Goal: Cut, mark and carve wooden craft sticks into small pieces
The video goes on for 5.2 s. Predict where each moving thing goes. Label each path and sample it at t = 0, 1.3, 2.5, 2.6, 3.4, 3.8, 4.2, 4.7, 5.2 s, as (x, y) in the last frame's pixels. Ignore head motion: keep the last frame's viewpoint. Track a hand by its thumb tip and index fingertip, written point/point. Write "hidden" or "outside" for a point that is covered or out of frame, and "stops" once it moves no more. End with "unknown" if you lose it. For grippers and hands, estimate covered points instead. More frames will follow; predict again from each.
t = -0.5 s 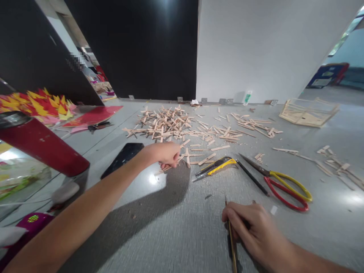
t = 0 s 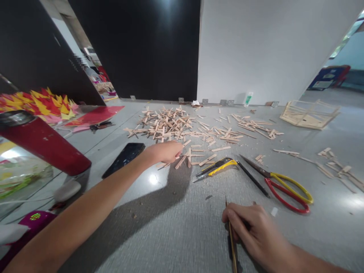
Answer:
black pen: (254, 179) (254, 179) (254, 179) (254, 179) (254, 179) (258, 178) (264, 181) (256, 206) (243, 191)
slim metal utility knife: (232, 239) (232, 242) (210, 182) stops
wooden craft stick: hidden hidden (202, 196) (205, 200) (216, 231) (218, 221) (220, 219) (219, 217) (214, 211)
right hand: (226, 211)/(228, 232) (226, 212)/(230, 233) (235, 199)/(237, 170) (233, 201)/(228, 178) (272, 162)/(264, 168) (267, 173)/(248, 169) (254, 177)/(251, 181) (219, 208)/(229, 217) (213, 193)/(228, 210)

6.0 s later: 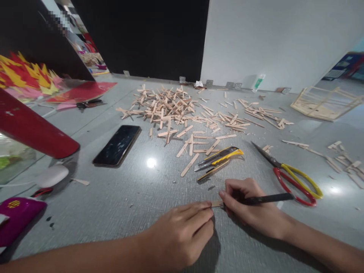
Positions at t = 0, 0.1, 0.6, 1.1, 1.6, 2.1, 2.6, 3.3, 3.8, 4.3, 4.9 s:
black pen: (263, 199) (264, 200) (265, 201) (265, 202) (268, 193) (259, 199) (257, 197) (257, 196) (257, 193) (261, 194) (264, 199)
left hand: (208, 226)/(215, 224) (209, 226)/(215, 224) (209, 228)/(214, 224) (209, 227)/(215, 225) (205, 231)/(215, 227) (206, 230)/(214, 226) (205, 229)/(213, 226) (204, 228)/(210, 227) (204, 228)/(211, 226) (205, 228)/(211, 226) (206, 225)/(213, 217)
right hand: (215, 196)/(234, 210) (216, 195)/(234, 209) (217, 193)/(234, 210) (217, 193)/(235, 210) (220, 186)/(236, 204) (215, 200)/(234, 213) (215, 200)/(234, 210) (215, 200)/(234, 211) (217, 195)/(235, 209) (219, 198)/(239, 210) (220, 200)/(241, 212)

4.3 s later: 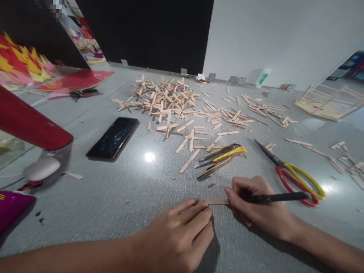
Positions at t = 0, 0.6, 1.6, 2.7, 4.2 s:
black pen: (272, 198) (270, 202) (270, 198) (299, 199) (268, 195)
left hand: (205, 228)/(211, 225) (206, 225)/(213, 216) stops
right hand: (220, 196)/(240, 210) (220, 199)/(242, 212) (220, 196)/(243, 209) (235, 172)/(246, 189) (219, 194)/(241, 207)

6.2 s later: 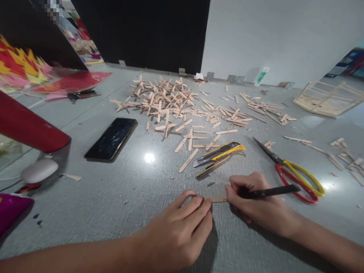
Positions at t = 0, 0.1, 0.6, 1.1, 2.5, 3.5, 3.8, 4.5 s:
right hand: (223, 194)/(243, 207) (222, 192)/(242, 206) (220, 192)/(241, 203) (221, 192)/(243, 206) (220, 190)/(242, 203) (218, 187)/(240, 204) (219, 190)/(241, 204) (215, 189)/(236, 204)

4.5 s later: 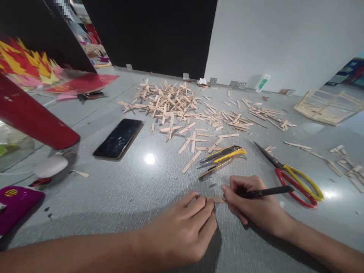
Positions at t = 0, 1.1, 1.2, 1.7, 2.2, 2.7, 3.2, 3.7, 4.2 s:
black pen: (264, 192) (262, 195) (263, 195) (264, 177) (267, 179) (279, 198) (279, 201) (275, 196) (281, 204)
wooden craft stick: (221, 199) (221, 200) (221, 200) (224, 200) (220, 203) (223, 193) (221, 194) (221, 197) (219, 191)
left hand: (210, 222)/(213, 216) (209, 222)/(213, 216) (210, 222)/(214, 216) (209, 219)/(215, 216) (206, 198)/(208, 200) (201, 198)/(209, 202) (202, 198)/(209, 213) (204, 202)/(213, 216) (206, 200)/(209, 213)
right hand: (217, 190)/(237, 205) (218, 191)/(237, 207) (218, 192)/(238, 207) (229, 173)/(243, 191) (229, 172)/(238, 188) (233, 186)/(222, 196) (230, 190)/(218, 193) (233, 192)/(223, 202) (229, 185)/(224, 194)

